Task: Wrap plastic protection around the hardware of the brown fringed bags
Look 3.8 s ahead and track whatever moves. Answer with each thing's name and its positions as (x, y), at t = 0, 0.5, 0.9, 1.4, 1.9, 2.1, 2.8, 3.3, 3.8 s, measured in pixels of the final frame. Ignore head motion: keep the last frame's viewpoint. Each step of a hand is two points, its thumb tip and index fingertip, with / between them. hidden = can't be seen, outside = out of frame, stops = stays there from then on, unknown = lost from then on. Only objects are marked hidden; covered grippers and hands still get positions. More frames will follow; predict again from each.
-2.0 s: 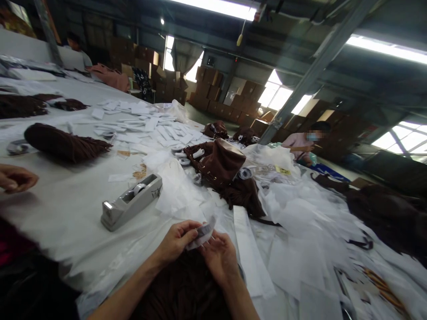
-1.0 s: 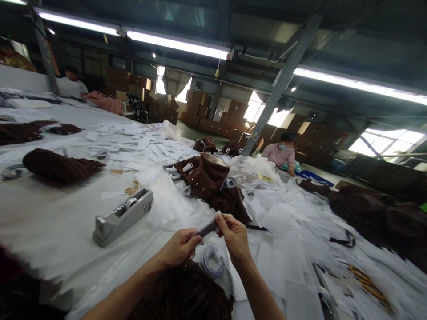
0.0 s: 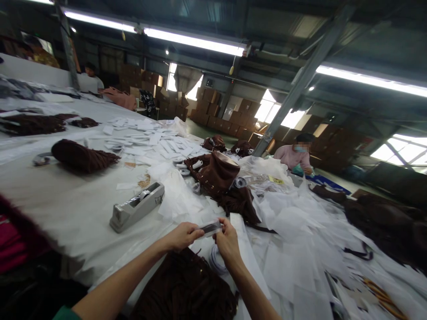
plastic-wrapped bag strap: (211, 228) (202, 225) (201, 227) (204, 229) (203, 229) (201, 229) (205, 229) (202, 228) (203, 234)
left hand: (204, 232)/(198, 241) (198, 223)/(195, 230) (195, 221)/(194, 215) (199, 230)/(192, 238) (199, 230)/(193, 238) (199, 228)/(196, 234) (200, 225)/(200, 233) (199, 221)/(199, 230) (209, 224)/(209, 243)
right hand: (214, 227)/(214, 221) (200, 228)/(200, 225) (200, 232)/(201, 225) (206, 235)/(204, 224) (205, 235)/(202, 225) (199, 231)/(198, 228) (206, 227)/(206, 223) (202, 224)/(194, 228) (204, 223)/(200, 230)

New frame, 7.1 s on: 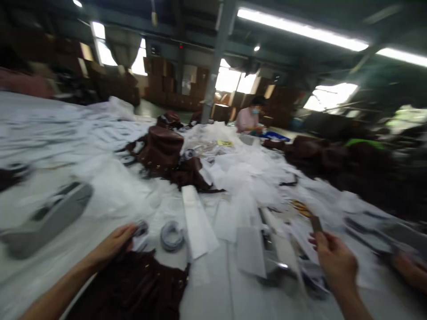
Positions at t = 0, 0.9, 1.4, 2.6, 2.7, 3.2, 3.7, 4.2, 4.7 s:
plastic-wrapped bag strap: hidden (106, 234) (114, 240) (107, 235) (110, 234) (113, 237) (111, 237) (109, 241) (105, 243)
small brown cardboard strip: (316, 225) (114, 238) hidden hidden (111, 244) (109, 242) (107, 240) (105, 238) (103, 238)
right hand: (311, 233)/(310, 233) (115, 241)/(115, 243) (121, 240)/(117, 248) unknown

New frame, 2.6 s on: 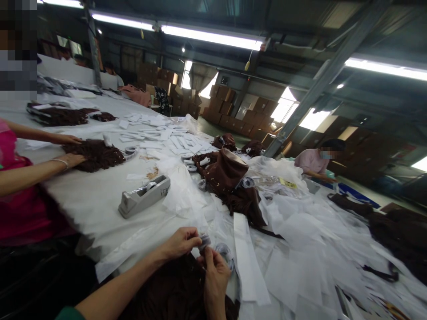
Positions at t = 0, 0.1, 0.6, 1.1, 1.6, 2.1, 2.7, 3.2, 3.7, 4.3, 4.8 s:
small brown cardboard strip: hidden (203, 250) (202, 247) (201, 245) (200, 243) (200, 242) (201, 239) (204, 241) (200, 231) hidden hidden
left hand: (203, 239)/(196, 243) (203, 240)/(197, 244) (204, 248)/(199, 245) (204, 248)/(199, 241) (205, 247)/(199, 239) (203, 240)/(199, 243) (203, 240)/(198, 239) (209, 249)/(210, 251) (207, 235)/(202, 248) (210, 240)/(202, 248) (209, 247)/(207, 251)

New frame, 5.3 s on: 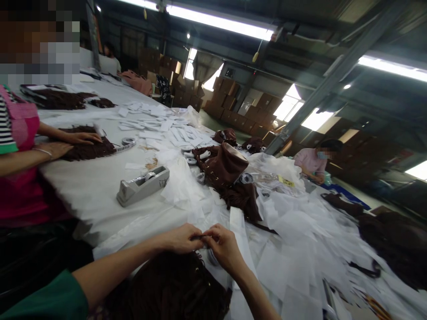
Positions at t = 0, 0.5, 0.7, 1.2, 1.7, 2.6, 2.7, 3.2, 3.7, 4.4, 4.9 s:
plastic-wrapped bag strap: (202, 237) (200, 238) (200, 234) (192, 238) (194, 237) (192, 235) (200, 237) (202, 241) (203, 238) (205, 227) (205, 221)
left hand: (205, 243)/(199, 249) (200, 242)/(193, 248) (202, 235)/(195, 240) (210, 239)/(203, 247) (209, 245)/(203, 251) (212, 249)/(207, 249) (214, 248)/(210, 251) (205, 248)/(205, 252) (200, 247)/(201, 249) (208, 225)/(206, 239) (207, 216)/(204, 228)
right hand: (206, 236)/(202, 237) (205, 237)/(197, 240) (202, 240)/(197, 236) (212, 252)/(209, 236) outside outside outside (210, 246)/(205, 252) (207, 240)/(208, 260) (207, 224)/(208, 223) (208, 224)/(207, 212)

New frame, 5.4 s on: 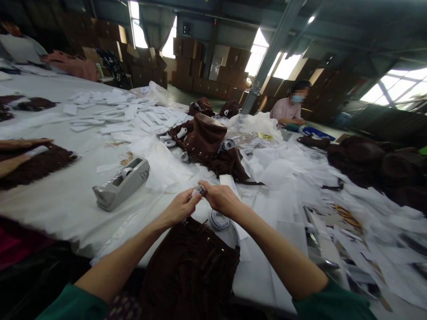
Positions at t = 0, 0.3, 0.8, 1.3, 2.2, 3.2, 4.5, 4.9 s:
brown fringed bag: (190, 271) (178, 261) (183, 264) (199, 260) (198, 266) (199, 265) hidden (199, 251)
plastic-wrapped bag strap: (199, 190) (179, 190) (174, 197) stops
square white protective sheet: (291, 236) (291, 236) (291, 236) (291, 236) (291, 236) (291, 236) (315, 235) (208, 216)
left hand: (197, 189)/(197, 195) (184, 184)/(180, 188) (210, 244)/(203, 238) (220, 223)/(215, 238) (209, 240)/(216, 241) (214, 232)/(224, 242) (324, 228)/(328, 224) (223, 237)/(221, 224)
right hand: (205, 193)/(201, 186) (212, 265)/(207, 245) (218, 239)/(222, 229) (217, 216)/(217, 214) (226, 220)/(222, 224) (211, 241)/(212, 256) unknown

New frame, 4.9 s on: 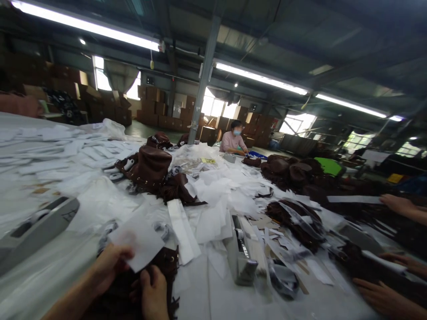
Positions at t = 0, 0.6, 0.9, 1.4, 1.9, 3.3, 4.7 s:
brown fringed bag: (127, 289) outside outside outside outside outside outside
square white protective sheet: (137, 240) (127, 288) (123, 290) (135, 297) (143, 284) (128, 279) (126, 278)
left hand: (134, 252)/(137, 239) outside/(112, 298) (98, 285)/(111, 299) (118, 295)/(121, 288) (120, 287)/(125, 287) (111, 278)/(120, 284) (97, 297)/(117, 274)
right hand: (142, 265)/(140, 272) (128, 260)/(128, 269) (116, 284)/(117, 280) (135, 275)/(122, 275) (129, 288)/(130, 297) (117, 278)/(126, 279) unknown

